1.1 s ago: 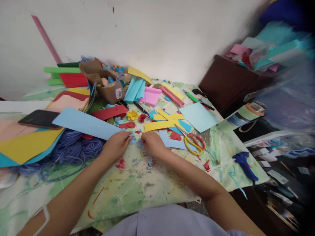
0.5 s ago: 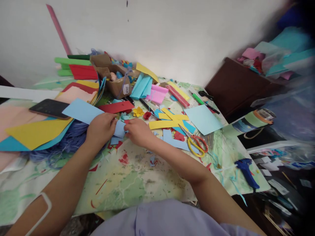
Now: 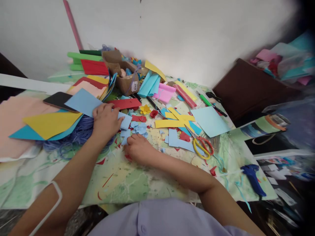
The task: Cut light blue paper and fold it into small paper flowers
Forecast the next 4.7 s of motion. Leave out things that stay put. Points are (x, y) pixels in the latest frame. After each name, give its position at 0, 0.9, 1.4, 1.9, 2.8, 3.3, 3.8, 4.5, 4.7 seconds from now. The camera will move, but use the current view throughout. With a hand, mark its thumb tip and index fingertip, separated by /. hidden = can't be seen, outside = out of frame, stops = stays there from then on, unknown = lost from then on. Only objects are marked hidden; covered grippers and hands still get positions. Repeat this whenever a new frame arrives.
long light blue paper strip: (94, 108) (102, 113) stops
small light blue paper piece: hidden (154, 151) (156, 147) stops
left hand: (123, 117)/(121, 110) (157, 142)/(157, 144) (158, 145)/(155, 143) (156, 145)/(155, 142) (158, 146)/(155, 142) stops
right hand: (126, 150)/(129, 150) (158, 152)/(152, 150) (158, 150)/(156, 149) (160, 144)/(159, 147) (160, 145)/(161, 143) (160, 145)/(161, 144) (159, 146)/(158, 147) (160, 145)/(159, 150) (159, 146)/(158, 149)

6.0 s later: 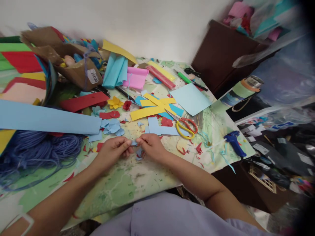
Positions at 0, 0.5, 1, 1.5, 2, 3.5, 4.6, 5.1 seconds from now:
small light blue paper piece: (134, 143) (135, 142) (132, 141) (123, 135) (125, 123) (117, 123) (121, 125) (120, 124)
scissors with yellow and red handles: (182, 124) (182, 124) (182, 124) (182, 124) hidden (145, 147) (143, 145) (143, 144)
left hand: (134, 142)/(133, 149) (132, 144)/(132, 143) (132, 142)/(129, 142) (122, 132)/(121, 132) (125, 121)/(124, 118) (116, 121)/(115, 116) (120, 122)/(119, 116) (120, 121)/(118, 116)
right hand: (136, 139)/(143, 148) (137, 138)/(141, 147) (148, 145)/(146, 144) unknown

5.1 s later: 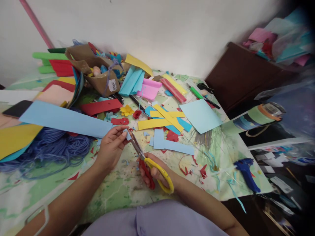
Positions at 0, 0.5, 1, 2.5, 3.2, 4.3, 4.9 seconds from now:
small light blue paper piece: (128, 135) (129, 135) (131, 136) (133, 141) (140, 147) hidden hidden
scissors with yellow and red handles: (145, 160) (145, 159) (147, 160) (151, 161) (158, 149) (90, 147) (127, 145)
left hand: (128, 132)/(128, 127) (132, 134)/(131, 128) (132, 134)/(130, 128) (134, 140)/(130, 137) (145, 152)/(142, 143) unknown
right hand: (153, 172)/(143, 167) (150, 170)/(139, 165) (152, 169)/(141, 163) (161, 169)/(148, 166) (148, 161)/(154, 148) (88, 152)/(89, 141) (123, 151)/(124, 138)

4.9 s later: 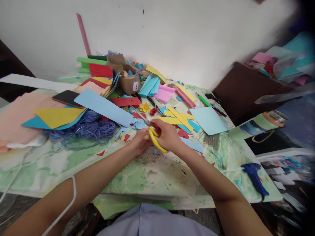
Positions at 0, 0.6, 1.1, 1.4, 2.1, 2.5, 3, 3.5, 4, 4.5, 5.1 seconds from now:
scissors with yellow and red handles: (151, 129) (168, 138) stops
right hand: (147, 133)/(148, 124) (166, 145)/(168, 133) (167, 145)/(167, 132) (164, 148)/(166, 133) (166, 146)/(167, 133) (170, 146)/(167, 133) stops

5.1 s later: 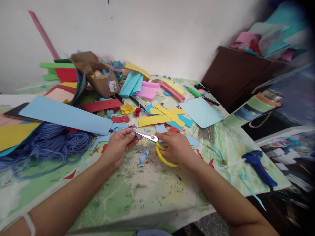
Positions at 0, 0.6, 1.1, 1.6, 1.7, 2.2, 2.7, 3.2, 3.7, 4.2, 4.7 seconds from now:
small light blue paper piece: (134, 131) (134, 130) (138, 138) (149, 151) (152, 156) (152, 151) (142, 137) (136, 130) stops
scissors with yellow and red handles: (157, 142) (157, 142) (158, 139) (157, 142) (155, 146) (162, 138) (159, 140) (156, 145) stops
left hand: (138, 133)/(137, 132) (138, 132)/(136, 132) (141, 138)/(138, 136) (153, 156)/(152, 144) (154, 160)/(154, 146) (153, 159)/(154, 144) (145, 140)/(142, 139) (139, 133)/(137, 132) (139, 135)/(138, 135) (139, 135)/(138, 137) (139, 135)/(138, 138)
right hand: (157, 149)/(154, 136) (157, 149)/(155, 137) (155, 144)/(159, 143) (151, 151)/(151, 139) (152, 154)/(149, 142) (157, 148)/(156, 134) (153, 147)/(157, 137) (150, 156)/(154, 139) (149, 158)/(153, 142) (149, 159)/(154, 145) (150, 157)/(156, 147)

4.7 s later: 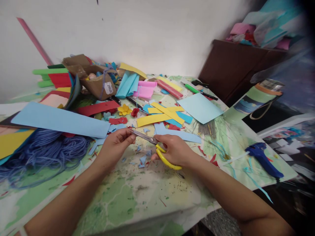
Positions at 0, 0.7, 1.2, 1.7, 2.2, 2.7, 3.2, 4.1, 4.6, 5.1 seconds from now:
left hand: (138, 135)/(136, 138) (137, 134)/(136, 135) (136, 134)/(135, 136) (136, 133)/(134, 136) (136, 132)/(133, 132) (136, 133)/(133, 135) (133, 131)/(133, 131) stops
right hand: (150, 157)/(155, 146) (149, 159)/(153, 142) (150, 157)/(152, 140) (152, 154)/(151, 139) (151, 157)/(152, 137) (150, 157)/(151, 138) (150, 155)/(152, 140) (150, 157)/(151, 140) (150, 156)/(152, 143) (150, 158)/(152, 138)

